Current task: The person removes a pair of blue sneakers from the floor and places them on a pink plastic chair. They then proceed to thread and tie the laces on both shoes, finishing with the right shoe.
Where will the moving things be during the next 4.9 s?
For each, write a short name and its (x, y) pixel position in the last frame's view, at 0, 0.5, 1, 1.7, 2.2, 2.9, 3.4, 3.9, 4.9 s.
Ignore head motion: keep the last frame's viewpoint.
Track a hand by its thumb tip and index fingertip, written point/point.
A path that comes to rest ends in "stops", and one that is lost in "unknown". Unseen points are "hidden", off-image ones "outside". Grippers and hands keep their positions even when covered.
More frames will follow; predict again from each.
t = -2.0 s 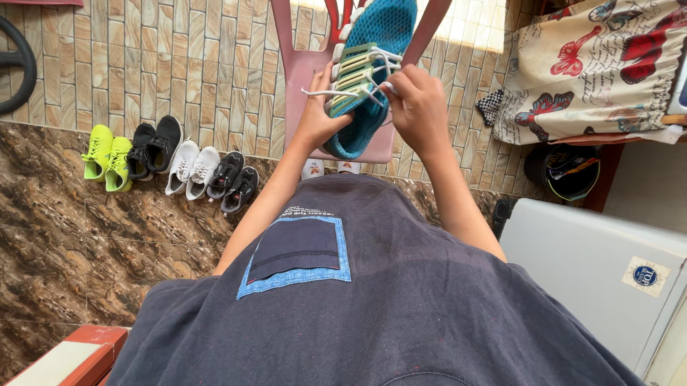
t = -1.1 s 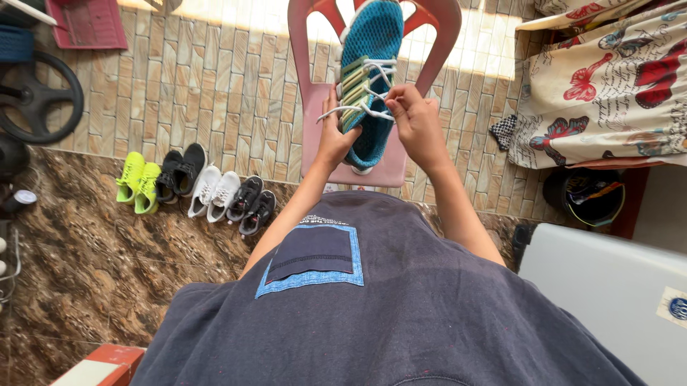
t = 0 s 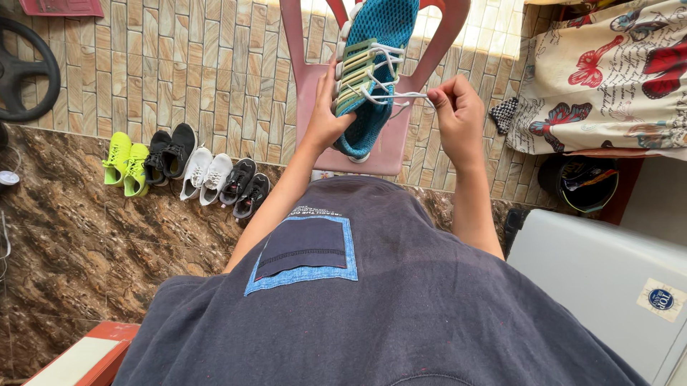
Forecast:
blue mesh sneaker: (370, 73) (374, 67) (378, 71) (379, 68) (374, 68) (377, 66) (382, 68) (390, 95) (376, 61)
white shoelace: (389, 88) (393, 78) (394, 83) (391, 79) (391, 78) (394, 81) (396, 77) (388, 71) (392, 59)
left hand: (352, 115)/(334, 53) (370, 110)/(334, 53) (368, 111)/(341, 51) (369, 110)/(343, 50) (371, 108)/(336, 52) (382, 106)/(338, 45) (381, 101)/(353, 50) (374, 92)/(366, 88) (375, 99)/(327, 50)
right hand: (427, 88)/(434, 96) (390, 102)/(394, 93) (395, 103)/(399, 100) (385, 99)/(382, 92) (383, 100)/(381, 93) (385, 106)/(383, 101) (389, 98)/(391, 98) (382, 85)/(390, 89) (389, 95)/(397, 79)

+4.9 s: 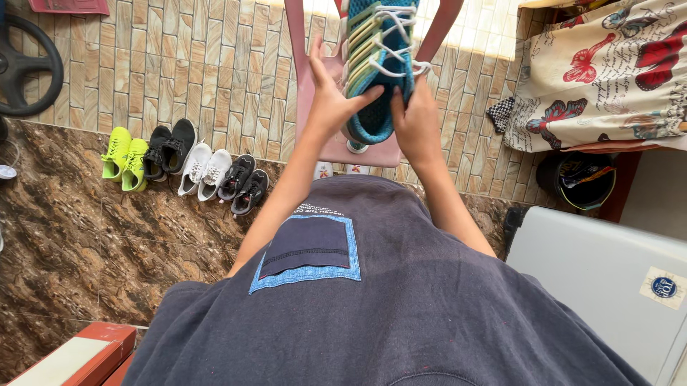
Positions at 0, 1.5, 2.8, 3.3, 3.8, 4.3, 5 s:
blue mesh sneaker: (379, 54) (345, 38) (329, 48) (340, 55) (310, 45) (365, 57) (379, 61)
white shoelace: (395, 51) (365, 67) (344, 86) (363, 59) (337, 51) (384, 58) (389, 59)
left hand: (378, 92)/(330, 42) (372, 78)/(306, 41) (355, 71)/(291, 48) (366, 88)/(299, 78) (357, 81)/(283, 74) (375, 97)/(323, 54) (371, 99)/(340, 44)
right hand: (392, 88)/(400, 72) (372, 89)/(367, 110) (350, 144)/(357, 153) (382, 66)/(379, 81) (368, 91)/(356, 84) (391, 68)/(394, 67) (401, 87)/(411, 75)

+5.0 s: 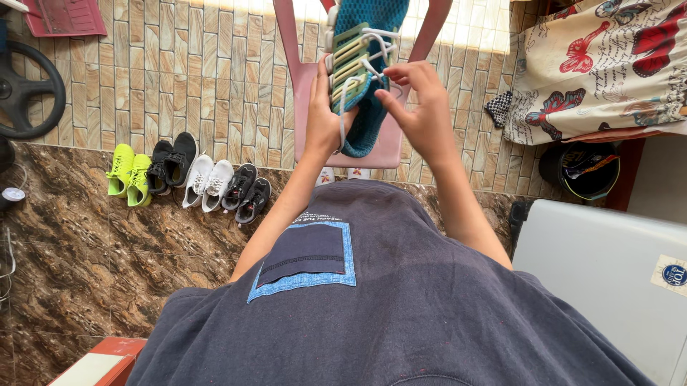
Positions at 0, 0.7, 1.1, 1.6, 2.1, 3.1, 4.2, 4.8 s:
blue mesh sneaker: (362, 64) (363, 74) (375, 77) (371, 73) (373, 79) (373, 74) (400, 91) (397, 97)
white shoelace: (371, 62) (379, 72) (393, 73) (384, 67) (385, 66) (389, 62) (409, 57) (407, 65)
left hand: (358, 102)/(322, 50) (363, 104)/(325, 52) (367, 109)/(332, 60) (366, 113)/(328, 57) (369, 116)/(332, 62) (369, 108)/(330, 50) (346, 72)/(345, 58) (389, 99)/(389, 93)
right hand: (382, 89)/(391, 77) (379, 96)/(390, 84) (407, 54)/(414, 56) (392, 78)/(399, 80) (390, 90)/(400, 80) (391, 97)/(402, 91) (395, 71)/(407, 77) (396, 69)/(404, 81)

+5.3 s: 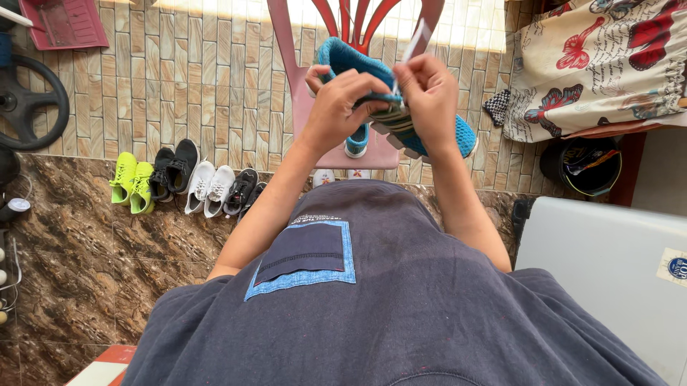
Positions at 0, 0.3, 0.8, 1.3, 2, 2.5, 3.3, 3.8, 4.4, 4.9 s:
blue mesh sneaker: (393, 103) (394, 103) (363, 81) (372, 84) (360, 85) (330, 59) (371, 76) (374, 84) (378, 78) (361, 76)
white shoelace: (408, 58) (422, 73) (363, 64) (374, 80) (364, 87) (354, 84) (378, 78) (379, 75) (384, 70) (366, 65)
left hand: (390, 104)/(391, 94) (392, 120)/(394, 117) (360, 103)/(357, 98) (349, 90)/(344, 85) (338, 91)/(334, 88) (312, 75)/(306, 74) (352, 98)/(348, 94) (355, 97)/(351, 91) (365, 101)/(364, 93) (344, 91)/(342, 83)
right hand: (403, 63)/(408, 71) (434, 35)/(430, 44) (371, 111)/(378, 86) (385, 111)/(387, 102) (382, 111)/(394, 102) (400, 143)/(409, 149) (370, 109)/(382, 100) (367, 96)/(375, 91) (371, 96)/(379, 95) (350, 92)/(356, 89)

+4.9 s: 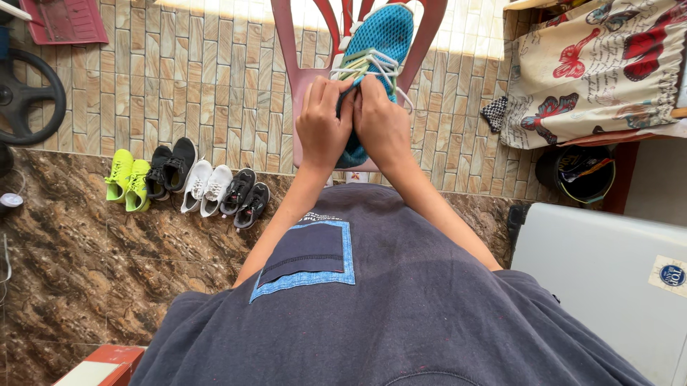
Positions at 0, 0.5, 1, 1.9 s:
blue mesh sneaker: (368, 77) (354, 62) (365, 83) (379, 105)
white shoelace: (374, 66) (360, 45) (374, 72) (390, 97)
left hand: (352, 91)/(349, 83) (336, 80)/(331, 77) (379, 125)/(323, 62) (366, 103)/(378, 93)
right hand: (357, 92)/(362, 90) (380, 75)/(390, 63) (396, 78)/(397, 72) (391, 97)/(391, 87)

